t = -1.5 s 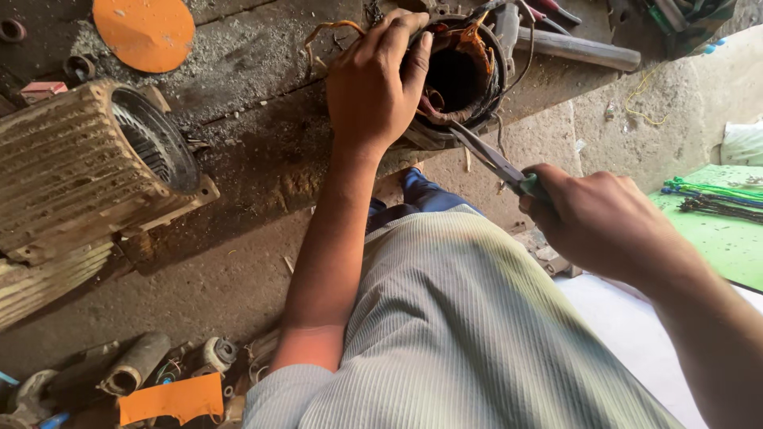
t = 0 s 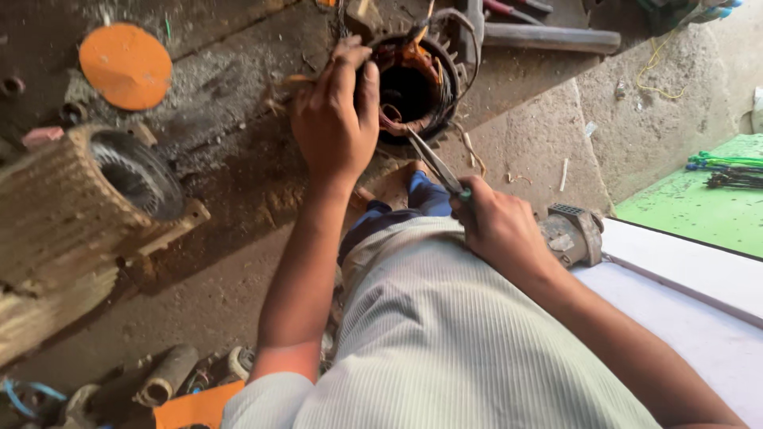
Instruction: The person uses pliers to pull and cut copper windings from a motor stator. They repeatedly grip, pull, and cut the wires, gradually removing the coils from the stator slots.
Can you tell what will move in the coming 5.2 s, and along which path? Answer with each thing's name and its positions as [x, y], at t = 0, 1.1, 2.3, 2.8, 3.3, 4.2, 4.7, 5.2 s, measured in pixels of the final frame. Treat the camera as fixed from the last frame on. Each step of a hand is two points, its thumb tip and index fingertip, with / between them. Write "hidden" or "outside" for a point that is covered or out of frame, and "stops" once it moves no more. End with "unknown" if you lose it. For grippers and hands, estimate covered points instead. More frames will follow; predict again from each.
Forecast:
green-handled needle-nose pliers: [448, 179] [434, 171] [469, 178] [466, 173] [451, 161] [513, 124] [512, 81] [507, 81]
left hand: [371, 64]/[366, 51] [361, 58]/[356, 45] [413, 87]/[392, 101] [388, 70]/[384, 52] [388, 75]/[384, 56] [437, 143]/[430, 129] [404, 112]/[390, 95] [397, 37]/[388, 49]
right hand: [456, 203]/[463, 190] [441, 193]/[436, 196] [477, 204]/[476, 179] [469, 194]/[476, 178] [458, 171]/[458, 150] [514, 139]/[512, 121] [517, 98]/[509, 79] [515, 98]/[507, 74]

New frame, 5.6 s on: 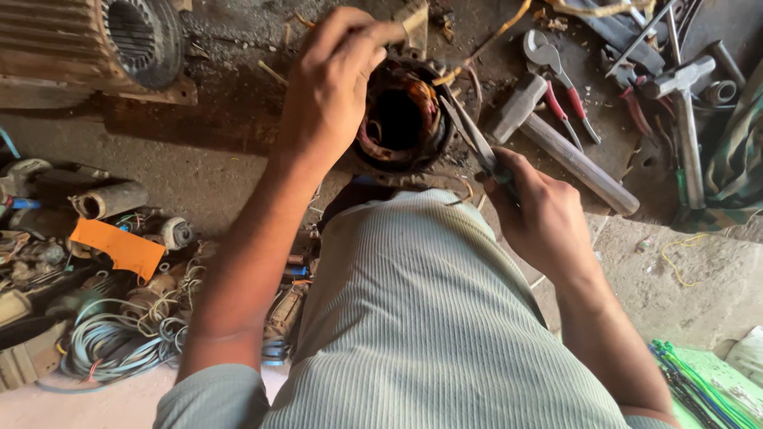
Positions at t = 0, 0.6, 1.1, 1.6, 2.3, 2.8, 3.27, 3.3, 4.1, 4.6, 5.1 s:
small motor stator with copper windings: [399, 116] [406, 119] [402, 120] [415, 111] [418, 124] [410, 120] [409, 117] [409, 118] [423, 120] [408, 123] [419, 126]
green-handled needle-nose pliers: [486, 155] [309, 104] [264, 104] [261, 149] [383, 194] [333, 241] [312, 363] [311, 367] [373, 302] [537, 349] [700, 193]
left hand: [388, 52]/[399, 40] [379, 55]/[384, 44] [379, 57]/[383, 48] [433, 119]/[426, 102] [430, 96]/[426, 87] [382, 94]/[388, 82] [394, 135]/[396, 136] [395, 137]/[396, 135] [434, 123]/[428, 115] [383, 108]/[387, 125] [414, 88]/[369, 100]
right hand: [487, 183]/[494, 153] [491, 178]/[492, 135] [481, 170]/[503, 163] [475, 178]/[487, 176] [466, 192]/[479, 189] [435, 196]/[443, 205] [476, 207]/[489, 196] [473, 206]/[485, 195] [432, 181]/[440, 180] [513, 238]/[534, 244] [599, 151]/[629, 149]

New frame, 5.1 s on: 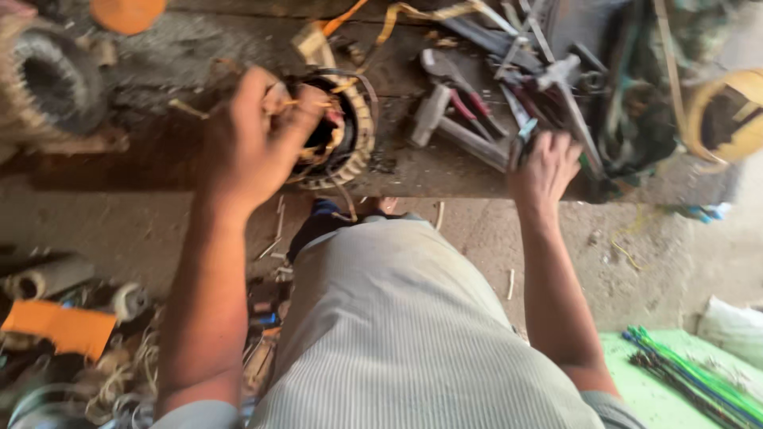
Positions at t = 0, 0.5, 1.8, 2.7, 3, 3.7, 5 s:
green-handled needle-nose pliers: [522, 123] [507, 118] stops
red-handled cable cutter: [453, 86] [457, 80] [451, 140] [392, 145] [369, 127] [363, 133] [358, 157]
left hand: [309, 92]/[276, 111] [302, 128]/[287, 138] [343, 100]/[324, 86] [348, 71]/[328, 75] [350, 76]/[322, 78] [341, 93]/[313, 95] [278, 123]/[285, 127]
right hand: [510, 144]/[534, 138] [475, 114]/[480, 100] [463, 226]/[456, 213] [411, 203]/[423, 197] [404, 183]/[396, 165] [385, 175]/[401, 183] [403, 175]/[412, 164]

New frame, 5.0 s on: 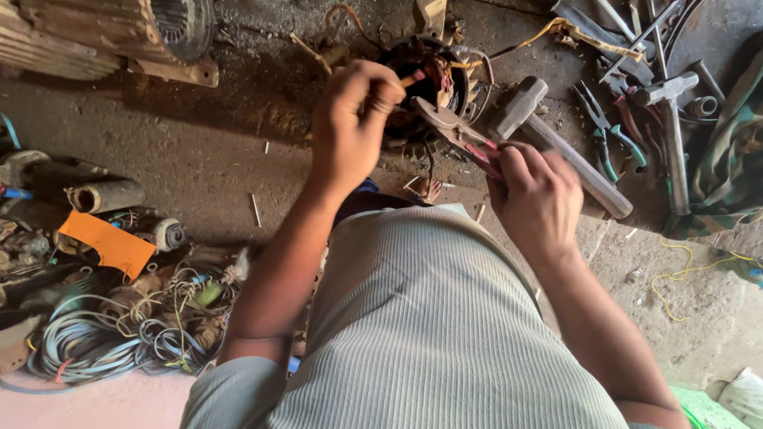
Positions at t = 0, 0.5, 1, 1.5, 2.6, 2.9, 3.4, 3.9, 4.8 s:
red-handled cable cutter: [459, 133] [469, 165] [429, 160] [416, 154] [470, 227] [497, 221] [541, 201] [436, 193] [431, 176]
bunch of cut wire pieces: [409, 80] [326, 88] [326, 105] hidden hidden hidden hidden [394, 135] [377, 169]
left hand: [390, 83]/[392, 89] [311, 100]/[344, 117] [312, 113]/[340, 133] [339, 126]/[361, 146] [369, 133]/[365, 123] [430, 162]/[426, 136] [427, 132]/[418, 119] [392, 154]/[386, 152] [374, 178]/[373, 175]
right hand: [489, 163]/[502, 154] [493, 240]/[471, 209] [471, 223]/[434, 192] [461, 224]/[427, 195] [455, 269]/[449, 245] [466, 262]/[470, 247] [493, 249]/[497, 247] [484, 248]/[447, 223] [477, 209]/[435, 207]

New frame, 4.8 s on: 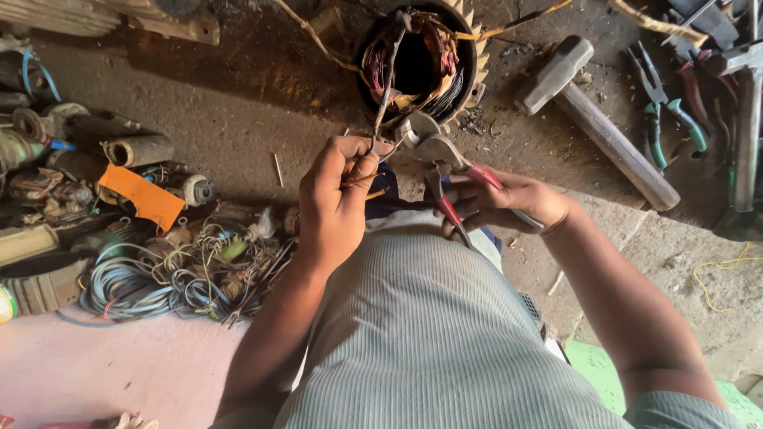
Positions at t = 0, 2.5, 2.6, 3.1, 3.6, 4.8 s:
red-handled cable cutter: [441, 155] [474, 47] [455, 42] [425, 31] [466, 31] [461, 212]
bunch of cut wire pieces: [374, 149] outside outside [302, 25] [300, 39] [325, 115]
left hand: [371, 159]/[370, 155] outside outside outside outside [341, 90]/[330, 84]
right hand: [489, 196]/[445, 188] [519, 96]/[566, 64] [497, 106]/[550, 62] [512, 80]/[539, 96] [514, 96]/[561, 72] [475, 252]/[492, 219]

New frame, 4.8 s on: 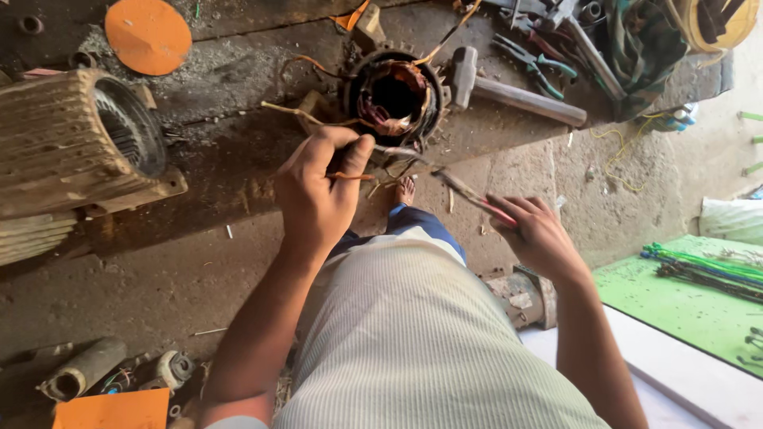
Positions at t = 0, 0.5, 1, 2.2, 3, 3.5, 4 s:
red-handled cable cutter: [471, 197] [466, 131] [490, 117] stops
bunch of cut wire pieces: [358, 167] [411, 157] [517, 80] [501, 120] [490, 120] [529, 117] [550, 148]
left hand: [364, 140]/[349, 143] [386, 150]/[404, 117] [497, 113]/[510, 103] [501, 119]/[508, 111] [479, 125]/[473, 122] [511, 116]/[528, 92] [556, 162]/[563, 134]
right hand: [495, 224]/[489, 193] [478, 157]/[483, 130] [562, 61]/[535, 51] [518, 130]/[511, 122] [490, 142]/[491, 129] [526, 134]/[529, 129] [573, 150]/[544, 159]

